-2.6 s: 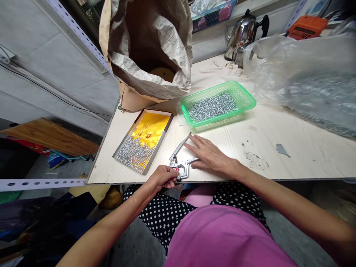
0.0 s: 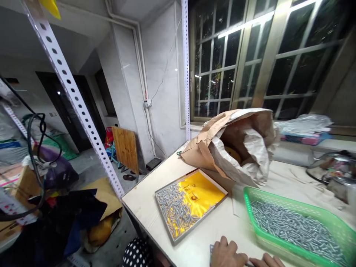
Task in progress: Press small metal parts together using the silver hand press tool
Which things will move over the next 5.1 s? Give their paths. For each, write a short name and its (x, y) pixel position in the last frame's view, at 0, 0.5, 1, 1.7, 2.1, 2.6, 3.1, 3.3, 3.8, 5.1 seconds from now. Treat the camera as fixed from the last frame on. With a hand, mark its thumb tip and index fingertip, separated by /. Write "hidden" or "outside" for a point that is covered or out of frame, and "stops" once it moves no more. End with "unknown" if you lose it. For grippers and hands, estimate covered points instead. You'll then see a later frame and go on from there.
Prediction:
silver hand press tool: (245, 263) outside (231, 265) outside outside outside (236, 265) (236, 265) (235, 266) outside
small metal pin: hidden hidden hidden hidden hidden hidden (217, 211) (226, 253) outside outside
left hand: outside/(241, 262) outside/(225, 254) outside outside (211, 206)/(208, 209) (209, 204)/(208, 205) (214, 214)/(217, 214) (222, 251)/(226, 252) (223, 262)/outside outside

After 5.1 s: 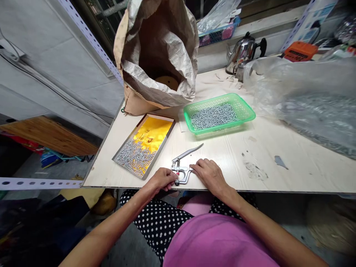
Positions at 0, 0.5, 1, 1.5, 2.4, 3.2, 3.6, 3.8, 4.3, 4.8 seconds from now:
silver hand press tool: (184, 167) (184, 169) (185, 169) (185, 170) (193, 169) (182, 170) (183, 166) stops
left hand: (181, 176)/(175, 182) (180, 180)/(176, 186) (181, 180)/(176, 186) (180, 177)/(177, 178) (197, 173)/(192, 166) (175, 174)/(170, 178) (177, 175)/(174, 180) (175, 170)/(172, 175) (166, 172)/(167, 176) (178, 103)/(176, 94)
right hand: (193, 169)/(192, 167) (195, 174)/(192, 164) (200, 175)/(193, 151) (200, 172)/(198, 162) (200, 168)/(200, 167) (194, 177)/(190, 169) (196, 168)/(195, 168) stops

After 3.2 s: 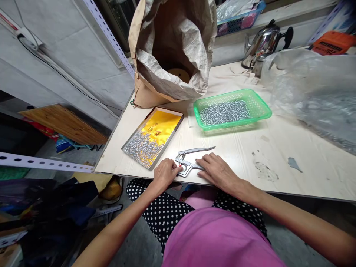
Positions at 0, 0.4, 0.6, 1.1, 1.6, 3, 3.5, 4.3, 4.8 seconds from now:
silver hand press tool: (188, 163) (189, 160) (189, 159) (190, 160) (190, 159) (188, 160) (194, 162) stops
left hand: (181, 167)/(175, 170) (183, 168)/(180, 173) (181, 163)/(178, 167) (172, 165)/(173, 168) (192, 94)/(190, 85) (153, 138)/(153, 139) (174, 165)/(174, 167) (172, 166)/(174, 168) (191, 167)/(187, 172)
right hand: (200, 171)/(197, 163) (203, 163)/(201, 163) (203, 163)/(201, 164) (201, 164)/(201, 166) (202, 164)/(201, 165) (200, 164)/(199, 164) (209, 165)/(206, 164) stops

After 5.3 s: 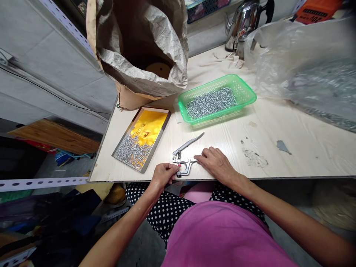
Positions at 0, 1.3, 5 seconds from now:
left hand: (179, 166)/(177, 172) (183, 172)/(180, 176) (201, 168)/(194, 159)

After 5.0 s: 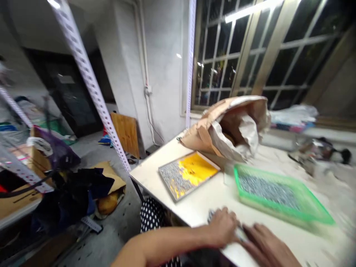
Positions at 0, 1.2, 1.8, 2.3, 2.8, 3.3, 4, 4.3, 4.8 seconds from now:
silver hand press tool: (233, 231) (226, 218) (231, 215) (231, 214) (231, 215) (230, 215) (235, 219) stops
left hand: (246, 248)/(238, 231) (218, 222)/(213, 226) (206, 211)/(202, 215) (233, 157)/(231, 156) (187, 167)/(185, 168) (189, 167)/(189, 168) (212, 211)/(212, 214) (219, 213)/(217, 216) (226, 220)/(222, 222)
right hand: (246, 236)/(243, 227) (235, 229)/(237, 229) (238, 226)/(241, 229) (241, 226)/(241, 229) (241, 226)/(240, 228) (239, 225)/(239, 228) (245, 231)/(245, 234) stops

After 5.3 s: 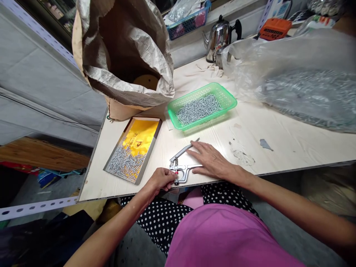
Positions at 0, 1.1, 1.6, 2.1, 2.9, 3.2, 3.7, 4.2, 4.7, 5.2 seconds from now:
silver hand press tool: (181, 165) (182, 168) (183, 167) (192, 165) (189, 161) (179, 168) (178, 165) (173, 170) (179, 162) hidden
left hand: (181, 176)/(175, 181) (181, 176)/(177, 183) (175, 176)/(174, 182) (194, 171)/(194, 155) (191, 167)/(189, 155) (206, 182)/(202, 168) (197, 180)/(201, 172) unknown
right hand: (193, 169)/(187, 152) (197, 171)/(193, 154) (199, 171)/(197, 160) (199, 172)/(196, 159) (195, 165)/(194, 155) (195, 152)/(196, 151) (173, 174)/(174, 175) (158, 167)/(160, 170) (188, 135)/(187, 131) unknown

